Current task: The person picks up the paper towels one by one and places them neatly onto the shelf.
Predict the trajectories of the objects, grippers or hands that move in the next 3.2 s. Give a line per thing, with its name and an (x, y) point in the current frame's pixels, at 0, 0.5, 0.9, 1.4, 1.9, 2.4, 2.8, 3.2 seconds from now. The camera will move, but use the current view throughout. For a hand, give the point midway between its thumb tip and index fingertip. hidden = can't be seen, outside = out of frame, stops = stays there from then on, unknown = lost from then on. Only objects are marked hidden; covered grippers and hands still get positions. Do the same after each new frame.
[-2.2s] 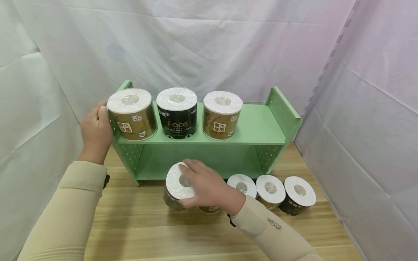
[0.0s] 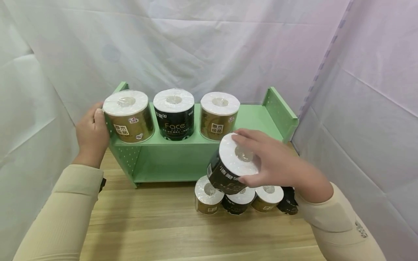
black-wrapped paper roll: (234, 164) (253, 148) (259, 138) (260, 128) (260, 120) stops
right hand: (236, 157) (258, 140) (263, 129) (264, 119) (262, 110) (260, 107) (259, 106) (257, 105)

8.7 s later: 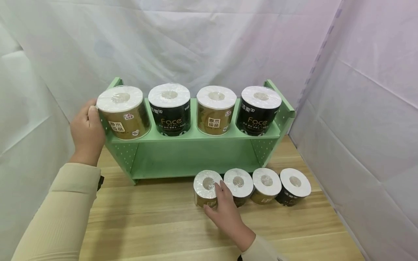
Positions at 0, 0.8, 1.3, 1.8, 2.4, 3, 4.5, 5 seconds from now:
right hand: (210, 196) (205, 197) (205, 191) stops

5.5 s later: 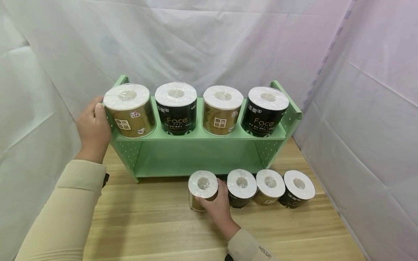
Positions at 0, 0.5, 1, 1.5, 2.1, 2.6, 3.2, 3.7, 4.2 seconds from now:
gold-wrapped paper roll: (203, 191) (200, 190) (194, 186) (188, 178) (183, 169) (174, 164) (166, 162) (164, 162) (160, 160)
right hand: (206, 189) (203, 188) (197, 183) (192, 174) (186, 165) (176, 160) (167, 158) (164, 158) (160, 156)

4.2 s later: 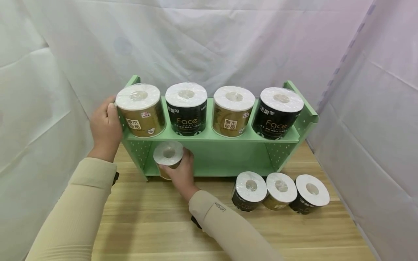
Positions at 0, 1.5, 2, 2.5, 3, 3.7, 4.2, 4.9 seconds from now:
gold-wrapped paper roll: (169, 159) (158, 158) (155, 158) stops
right hand: (169, 156) (158, 154) stops

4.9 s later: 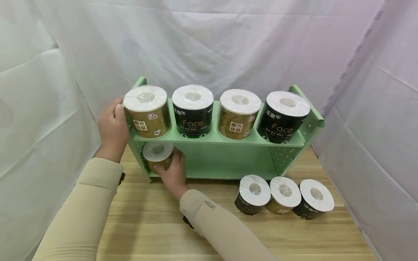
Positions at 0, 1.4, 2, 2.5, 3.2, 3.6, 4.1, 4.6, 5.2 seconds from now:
right hand: (164, 156) (198, 162) (221, 169) (237, 179) (252, 194) (255, 198) stops

